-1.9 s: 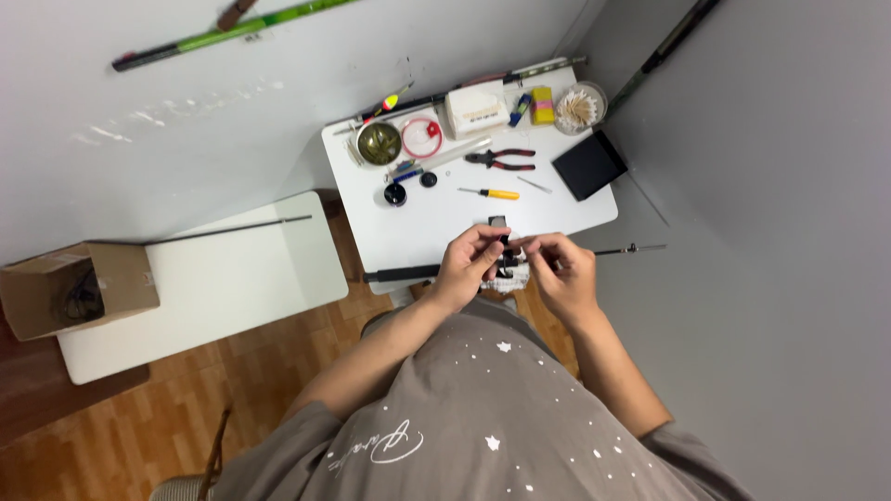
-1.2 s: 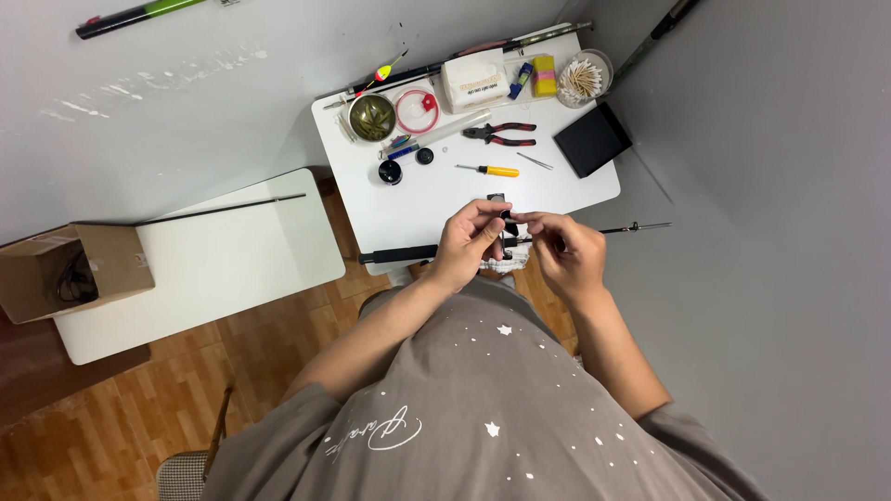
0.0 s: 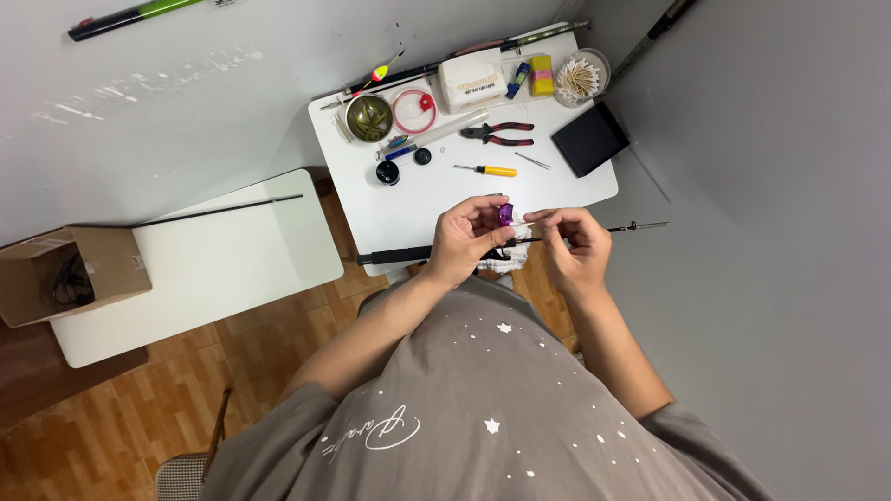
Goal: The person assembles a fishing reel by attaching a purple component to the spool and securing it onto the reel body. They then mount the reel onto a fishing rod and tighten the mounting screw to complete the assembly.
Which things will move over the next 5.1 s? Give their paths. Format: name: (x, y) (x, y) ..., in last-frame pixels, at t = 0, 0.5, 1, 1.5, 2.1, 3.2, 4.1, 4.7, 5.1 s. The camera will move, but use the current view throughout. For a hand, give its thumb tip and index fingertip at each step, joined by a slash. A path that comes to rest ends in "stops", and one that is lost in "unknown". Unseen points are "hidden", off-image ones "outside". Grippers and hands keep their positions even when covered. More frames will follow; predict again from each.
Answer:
right hand: (543, 224)/(546, 224) (551, 216)/(555, 218) (552, 214)/(556, 216) (547, 217)/(551, 217) (553, 218)/(556, 220) (558, 212)/(558, 216) (560, 210)/(560, 213) (556, 211)/(557, 214) (553, 213)/(552, 214)

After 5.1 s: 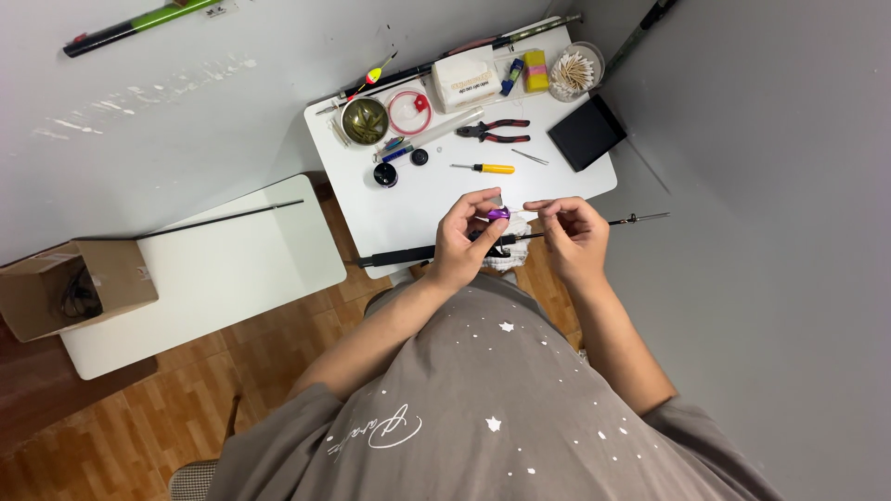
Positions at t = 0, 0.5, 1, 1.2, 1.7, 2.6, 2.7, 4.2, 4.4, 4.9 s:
cotton swab: (526, 212) (528, 217) (524, 226) (523, 230) (526, 229) (524, 227) (525, 227) (531, 223) stops
left hand: (505, 222)/(499, 192) (507, 227)/(489, 183) (508, 233)/(498, 186) (504, 233)/(508, 205) (506, 229)/(515, 209) (497, 219)/(512, 203) (495, 219)/(512, 203) (505, 220)/(507, 200) (502, 224)/(498, 203) (504, 231)/(507, 206)
right hand: (547, 210)/(546, 211) (548, 209)/(549, 211) (537, 221)/(537, 222) (537, 226)/(535, 227) (540, 222)/(538, 222) (537, 224)/(538, 227) (534, 225)/(536, 228) (546, 222)/(548, 227) (553, 214)/(558, 219) (546, 219)/(548, 226)

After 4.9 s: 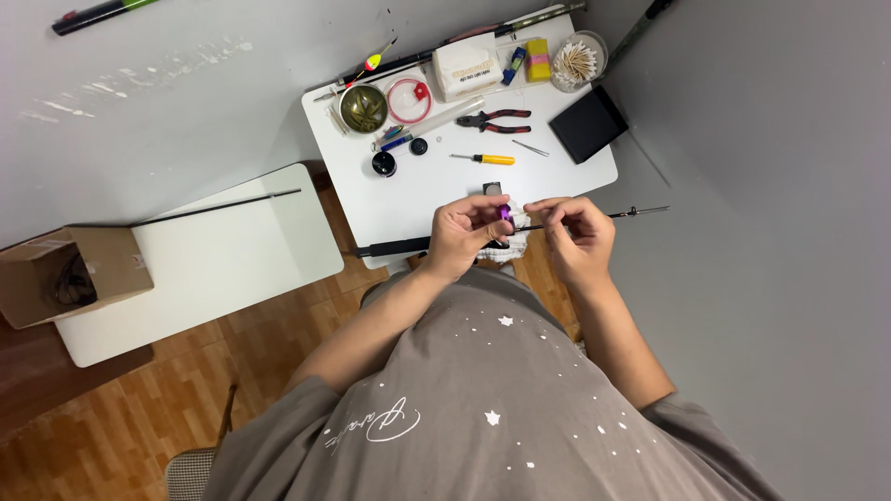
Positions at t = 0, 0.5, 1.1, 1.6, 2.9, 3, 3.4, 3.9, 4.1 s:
right hand: (550, 215)/(552, 221) (550, 215)/(555, 220) (552, 215)/(557, 220) (549, 218)/(553, 224) (552, 216)/(557, 222) (548, 218)/(553, 224) (550, 218)/(553, 226) (551, 213)/(554, 221) (534, 227)/(535, 232)

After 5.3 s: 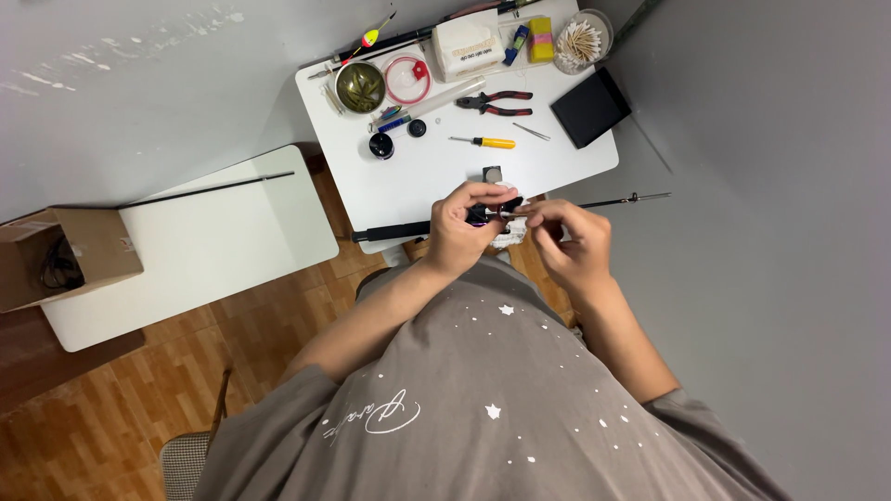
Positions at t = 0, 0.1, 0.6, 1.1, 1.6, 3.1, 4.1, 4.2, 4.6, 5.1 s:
cotton swab: (518, 214) (525, 210) (515, 214) (515, 215) (523, 209) (533, 205) (531, 213) (529, 221) (535, 210) (535, 215)
right hand: (540, 218)/(539, 220) (536, 217)/(537, 219) (534, 213)/(535, 216) (532, 213)/(535, 218) (541, 208)/(540, 211) (557, 208)/(557, 215) (554, 210)/(554, 219) stops

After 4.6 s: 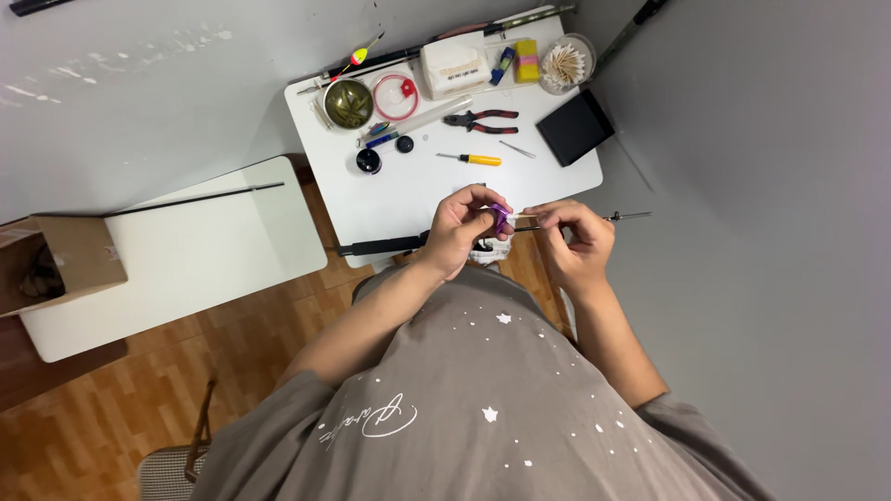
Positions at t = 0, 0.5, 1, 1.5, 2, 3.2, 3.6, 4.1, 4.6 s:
purple reel cover: (498, 217) (502, 217) (498, 213) (507, 212) (502, 215) (514, 202) (514, 204) (513, 209) (500, 210)
left hand: (494, 211)/(502, 204) (500, 212)/(506, 205) (497, 209)/(500, 198) (505, 215)/(507, 202) (500, 218)/(502, 198) (511, 220)/(512, 193) (511, 222)/(512, 195) (514, 229)/(513, 201) (504, 229)/(503, 202)

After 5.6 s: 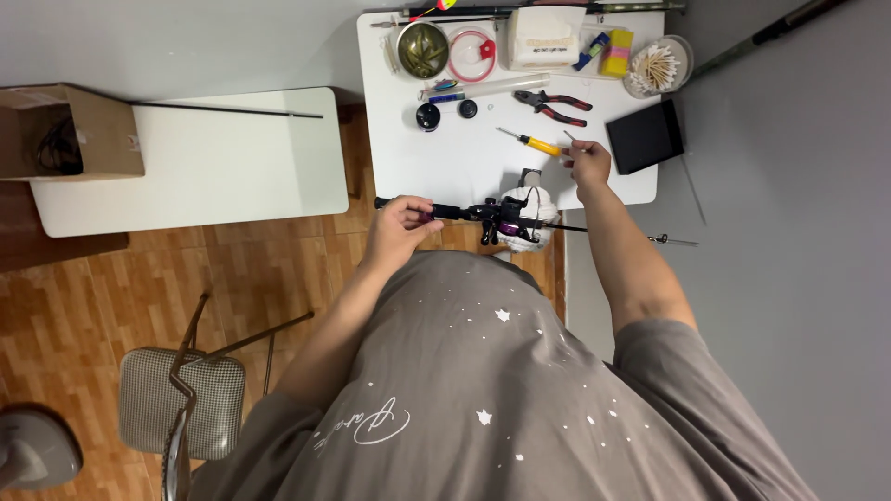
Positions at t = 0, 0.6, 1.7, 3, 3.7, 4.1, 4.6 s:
cotton swab: (565, 157) hidden (581, 142) stops
left hand: (438, 222)/(430, 211) (434, 213)/(434, 208) (482, 210)/(486, 198) (481, 214)/(486, 199) (485, 215)/(488, 205) stops
right hand: (571, 150)/(572, 145) (568, 147)/(571, 140) (566, 206)/(568, 197) (565, 210)/(566, 201) (544, 218)/(537, 211) (536, 218)/(529, 214) (534, 217)/(529, 213)

